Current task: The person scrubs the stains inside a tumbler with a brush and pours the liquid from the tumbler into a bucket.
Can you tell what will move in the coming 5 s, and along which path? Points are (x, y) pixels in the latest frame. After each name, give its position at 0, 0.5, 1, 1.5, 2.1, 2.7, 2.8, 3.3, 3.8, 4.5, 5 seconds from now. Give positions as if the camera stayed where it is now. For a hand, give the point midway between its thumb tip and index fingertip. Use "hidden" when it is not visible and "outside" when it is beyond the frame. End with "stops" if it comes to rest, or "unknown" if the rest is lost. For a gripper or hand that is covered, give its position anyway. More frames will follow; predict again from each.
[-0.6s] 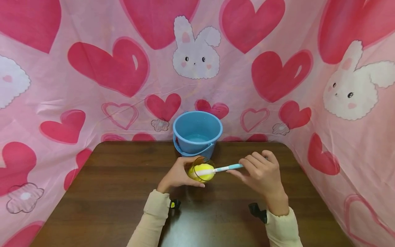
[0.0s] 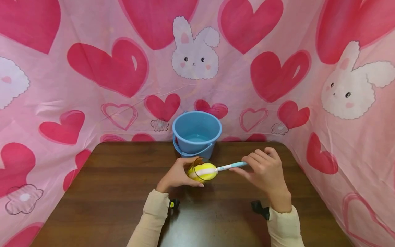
amber transparent tumbler: (196, 172) (200, 174) (200, 173) (199, 170) (197, 171) (201, 172) (201, 172) (205, 174) (205, 173) stops
yellow sponge brush with blue and white handle: (223, 168) (229, 165) (229, 163) (225, 167) (231, 167) (229, 170) (228, 170) (235, 169) (238, 168) (235, 163) (234, 165)
left hand: (203, 173) (205, 175) (206, 175) (205, 173) (204, 174) (208, 175) (209, 176) (211, 177) (211, 175) stops
right hand: (239, 166) (248, 162) (247, 160) (242, 167) (250, 166) (246, 169) (244, 169) (251, 167) (255, 165) (253, 162) (251, 164)

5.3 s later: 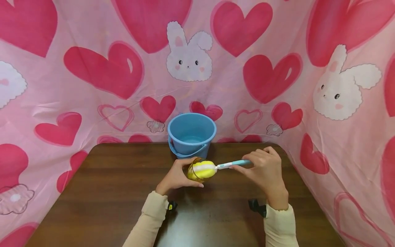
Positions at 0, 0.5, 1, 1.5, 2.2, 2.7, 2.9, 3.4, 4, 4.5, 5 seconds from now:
yellow sponge brush with blue and white handle: (223, 166) (225, 167) (219, 167) (227, 163) (214, 168) (221, 166) (220, 166) (217, 166) stops
right hand: (238, 165) (242, 165) (235, 165) (246, 161) (230, 167) (239, 163) (237, 163) (236, 162) (232, 163) (238, 160) (235, 160)

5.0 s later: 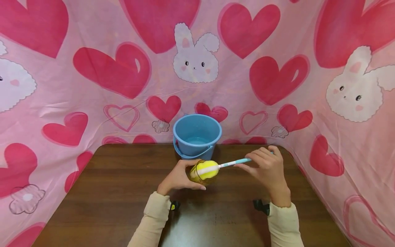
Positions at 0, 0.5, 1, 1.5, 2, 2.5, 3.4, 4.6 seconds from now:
right hand: (242, 162) (239, 168) (243, 168) (240, 168) (243, 163) (238, 170) stops

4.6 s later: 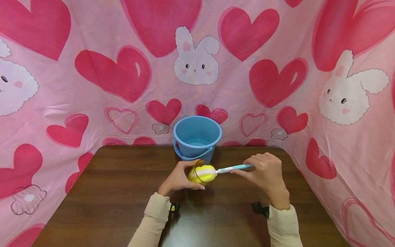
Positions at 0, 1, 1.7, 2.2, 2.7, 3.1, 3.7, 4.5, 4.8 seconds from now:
yellow sponge brush with blue and white handle: (223, 170) (225, 170) (232, 169) (225, 171) (227, 169) (224, 171) (229, 170) (221, 171) (228, 171)
right hand: (240, 170) (241, 168) (251, 168) (241, 169) (243, 168) (239, 168) (248, 169) (236, 171) (243, 170)

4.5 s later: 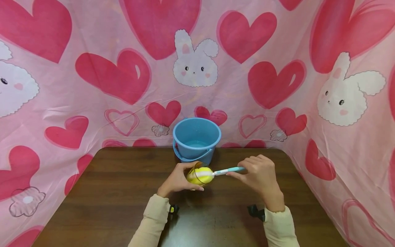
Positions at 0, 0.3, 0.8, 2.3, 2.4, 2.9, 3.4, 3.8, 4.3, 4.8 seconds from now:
yellow sponge brush with blue and white handle: (220, 172) (226, 172) (225, 171) (226, 169) (228, 168) (222, 170) (225, 171) (229, 170) (221, 174) (230, 168)
right hand: (235, 172) (242, 171) (239, 171) (244, 169) (246, 168) (238, 169) (241, 170) (247, 170) (234, 173) (246, 167)

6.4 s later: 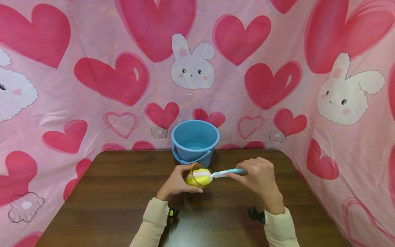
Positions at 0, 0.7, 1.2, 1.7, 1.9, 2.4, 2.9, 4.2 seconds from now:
yellow sponge brush with blue and white handle: (219, 174) (224, 168) (218, 172) (227, 169) (229, 168) (223, 169) (225, 174) (221, 168)
right hand: (233, 174) (239, 169) (231, 172) (245, 169) (247, 168) (240, 170) (242, 174) (237, 169)

